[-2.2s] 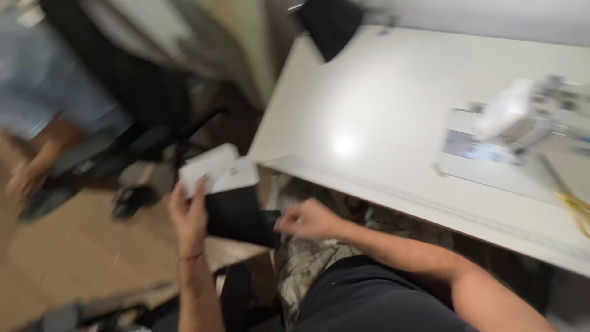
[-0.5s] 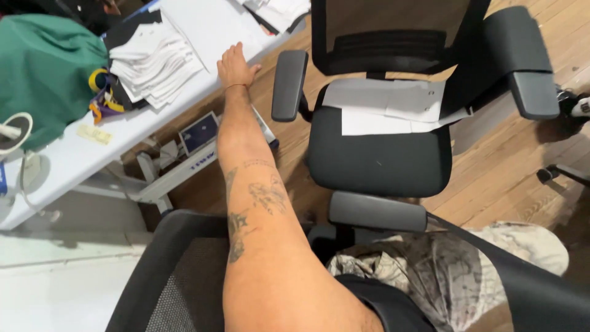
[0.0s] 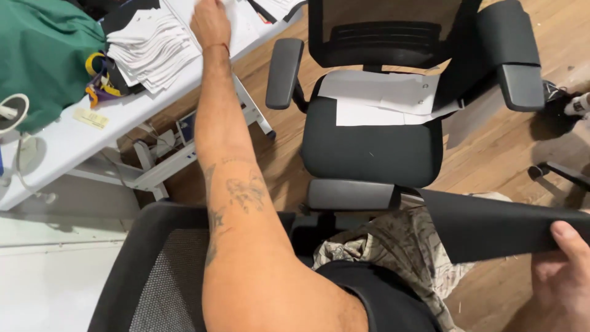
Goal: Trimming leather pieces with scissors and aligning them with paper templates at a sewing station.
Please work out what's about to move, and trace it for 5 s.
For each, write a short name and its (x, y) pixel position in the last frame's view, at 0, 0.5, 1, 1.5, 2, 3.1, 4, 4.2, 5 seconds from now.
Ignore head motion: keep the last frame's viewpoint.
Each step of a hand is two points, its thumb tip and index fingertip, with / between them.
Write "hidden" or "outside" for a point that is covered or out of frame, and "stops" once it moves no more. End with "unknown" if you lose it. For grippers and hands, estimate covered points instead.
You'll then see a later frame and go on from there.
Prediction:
black leather strip with white end panel: (498, 226) (496, 257) outside outside outside outside outside outside outside
white rectangular panel: (226, 18) (458, 75) outside outside outside outside outside outside outside
left hand: (218, 9)/(218, 15) (541, 38)/(523, 38) outside outside outside outside outside outside outside
right hand: (559, 234)/(568, 225) (559, 267)/(566, 270) outside outside outside outside outside outside outside

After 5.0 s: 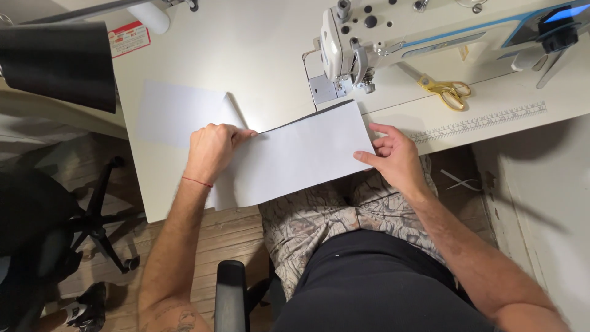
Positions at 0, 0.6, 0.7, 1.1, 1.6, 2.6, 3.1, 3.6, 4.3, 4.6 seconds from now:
black leather strip with white end panel: (300, 119) (264, 130) (265, 132) (263, 133) (256, 134) (253, 130) (249, 119) (247, 115) (261, 158) (266, 176)
white rectangular panel: (293, 157) (282, 158) (287, 160) (287, 159) (286, 161) (285, 157) (283, 142) (282, 140) (269, 138) (268, 139)
left hand: (253, 133)/(234, 148) (355, 131)/(337, 110) (348, 126)/(335, 113) (340, 119)/(335, 119) (339, 119)/(338, 107) (336, 114)/(322, 102) (328, 102)/(311, 93) (329, 102)/(312, 91) (342, 113)/(332, 105) (351, 130)/(343, 108)
right hand: (360, 156)/(375, 125) (355, 154)/(366, 137) (359, 152)/(367, 139) (362, 150)/(368, 139) (367, 163)/(369, 136) (364, 145)/(362, 133) (358, 133)/(357, 124) (357, 133)/(355, 124) (356, 139)/(353, 128) (365, 136)/(355, 127)

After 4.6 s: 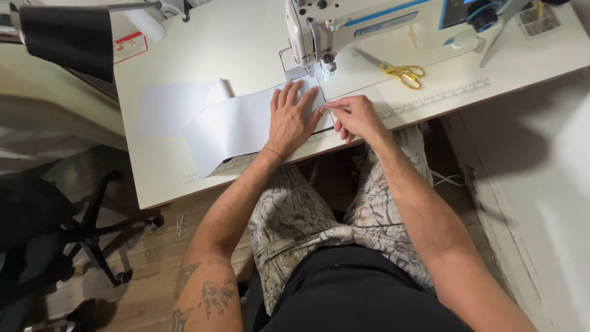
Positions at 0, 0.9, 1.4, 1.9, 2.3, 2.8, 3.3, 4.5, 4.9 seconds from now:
black leather strip with white end panel: (249, 155) (243, 154) (243, 154) (243, 154) (243, 154) (241, 150) (236, 146) (233, 131) (230, 129)
white rectangular panel: (251, 124) (248, 123) (248, 123) (248, 123) (248, 123) (250, 120) (249, 112) (244, 99) (242, 96)
left hand: (323, 106)/(316, 88) (324, 109)/(317, 88) (322, 109)/(315, 88) (322, 107)/(314, 85) (323, 106)/(315, 84) (324, 101)/(315, 81) (323, 96)/(307, 70) (318, 81)/(302, 57) (315, 79)/(298, 50)
right hand: (335, 110)/(327, 105) (435, 65)/(454, 41) (439, 63)/(452, 42) (438, 62)/(452, 40) (444, 63)/(444, 53) (328, 138)/(332, 111) (316, 146)/(325, 114) (308, 133)/(319, 98) (309, 132)/(319, 94)

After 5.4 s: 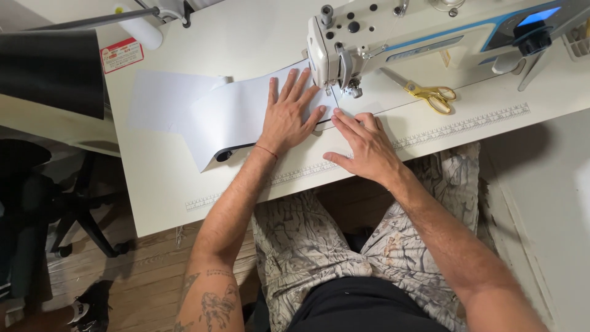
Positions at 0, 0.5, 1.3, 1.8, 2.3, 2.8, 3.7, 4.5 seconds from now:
black leather strip with white end panel: (232, 150) (228, 143) (222, 133) (224, 133) (232, 143) (241, 162) hidden hidden
white rectangular panel: (247, 111) (242, 104) (238, 93) (238, 94) (235, 104) (232, 124) (232, 131) (210, 147)
left hand: (325, 107)/(320, 87) (325, 101)/(319, 75) (319, 91)/(314, 62) (317, 90)/(313, 60) (312, 80)/(299, 50) (302, 81)/(283, 59) (301, 85)/(278, 66) (256, 91)/(230, 80)
right hand: (324, 157)/(334, 119) (365, 127)/(380, 92) (462, 88)/(491, 65) (474, 85)/(476, 79) (470, 89)/(490, 70) (466, 93)/(498, 70) (461, 90)/(504, 64) (439, 105)/(452, 90)

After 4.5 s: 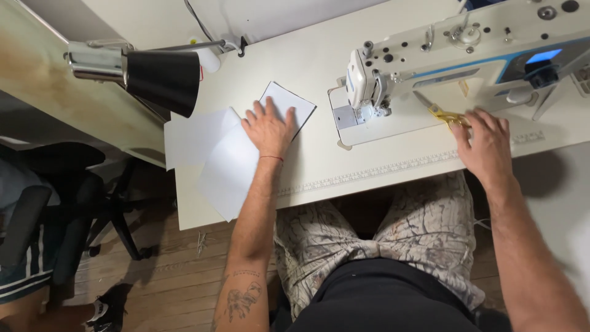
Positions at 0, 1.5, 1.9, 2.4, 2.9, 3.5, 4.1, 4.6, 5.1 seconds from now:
black leather strip with white end panel: hidden (233, 164) (237, 164) (237, 169) (236, 168) (229, 172) (279, 165) (319, 169) (286, 183)
white rectangular panel: (244, 155) (280, 155) (282, 157) (285, 169) (285, 170) (278, 167) (353, 166) (376, 205) (371, 231)
gold-handled scissors: (446, 115) (432, 259) (404, 218) (338, 153) (329, 146) (338, 146) (416, 147) (444, 168) (418, 194)
left hand: (291, 108)/(269, 98) (271, 103)/(267, 117) (272, 112)/(271, 122) (278, 122)/(276, 125) (278, 122)/(277, 129) (265, 133)/(268, 123) (270, 204)/(247, 167) (256, 168)/(241, 163) (233, 148)/(231, 150)
right hand: (452, 128)/(464, 115) (447, 278)/(441, 245) (409, 244)/(409, 225) (339, 130)/(328, 159) (326, 132)/(317, 156) (324, 155)/(328, 156) (380, 167)/(386, 159) (418, 186)/(428, 164) (399, 210)/(405, 184)

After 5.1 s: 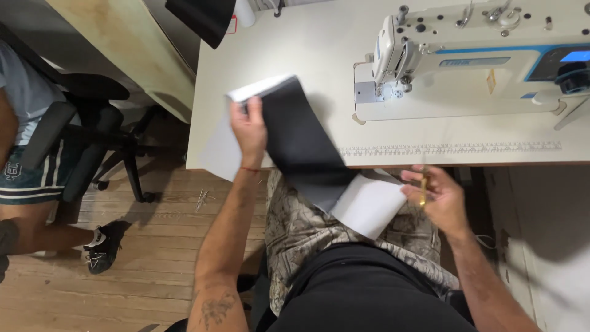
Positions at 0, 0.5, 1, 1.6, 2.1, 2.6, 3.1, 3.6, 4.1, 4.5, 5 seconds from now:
black leather strip with white end panel: (300, 143) (241, 174) (312, 213) (304, 196) (218, 220) (346, 233) (401, 254) (381, 238) stops
white rectangular panel: (371, 205) (333, 257) outside outside (476, 286) (522, 257) (540, 274) (469, 226) (482, 235) stops
gold-handled scissors: (424, 180) (460, 132) hidden hidden (441, 133) (441, 133) (441, 133) (441, 133) (433, 125) (435, 118) (527, 262)
left hand: (257, 98)/(254, 100) (156, 169)/(143, 150) (251, 225)/(237, 196) (294, 270)/(226, 239) (143, 261)/(54, 329) (261, 242)/(204, 264) (434, 244)/(437, 237) (414, 257)/(418, 252) (462, 290)/(456, 288) (466, 293)/(461, 290) (472, 298)/(467, 292)
right hand: (402, 190)/(414, 167) (459, 168)/(471, 141) unknown

